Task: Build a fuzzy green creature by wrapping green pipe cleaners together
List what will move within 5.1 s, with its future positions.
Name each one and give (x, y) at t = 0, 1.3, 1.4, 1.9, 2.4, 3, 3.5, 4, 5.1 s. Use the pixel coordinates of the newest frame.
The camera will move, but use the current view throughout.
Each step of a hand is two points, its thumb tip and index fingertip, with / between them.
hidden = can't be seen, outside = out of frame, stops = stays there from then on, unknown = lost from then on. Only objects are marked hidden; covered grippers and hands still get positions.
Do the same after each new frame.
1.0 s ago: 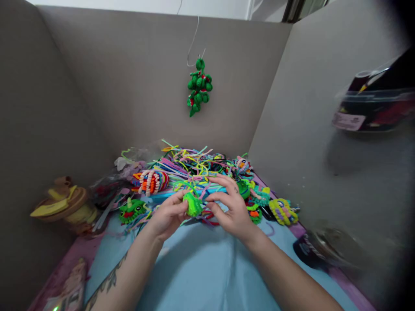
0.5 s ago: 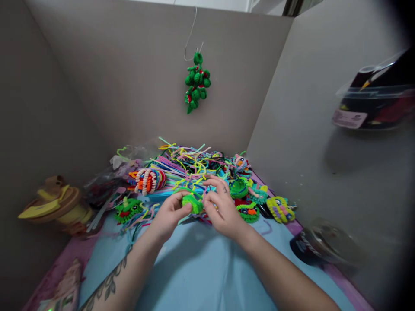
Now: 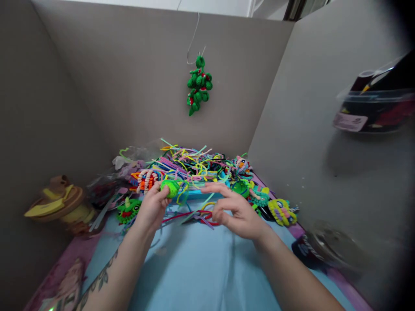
bright green pipe cleaner ball: (170, 187) (192, 198) (189, 198) (195, 206) (197, 206) (196, 205) (195, 204) (196, 206) (185, 194)
left hand: (173, 186)/(173, 183) (195, 201)/(192, 187) (194, 200)/(190, 186) (198, 206)/(198, 193) (201, 210)/(198, 192) (197, 207)/(198, 192) (196, 204)/(197, 192) (197, 208)/(198, 193) (188, 196)/(184, 183)
right hand: (211, 211)/(213, 220) (201, 204)/(202, 206) (200, 205)/(200, 204) (205, 201)/(205, 202) (203, 200)/(208, 214) (209, 197)/(203, 194) (209, 202)/(202, 200) (209, 211)/(205, 211) (205, 204)/(202, 198)

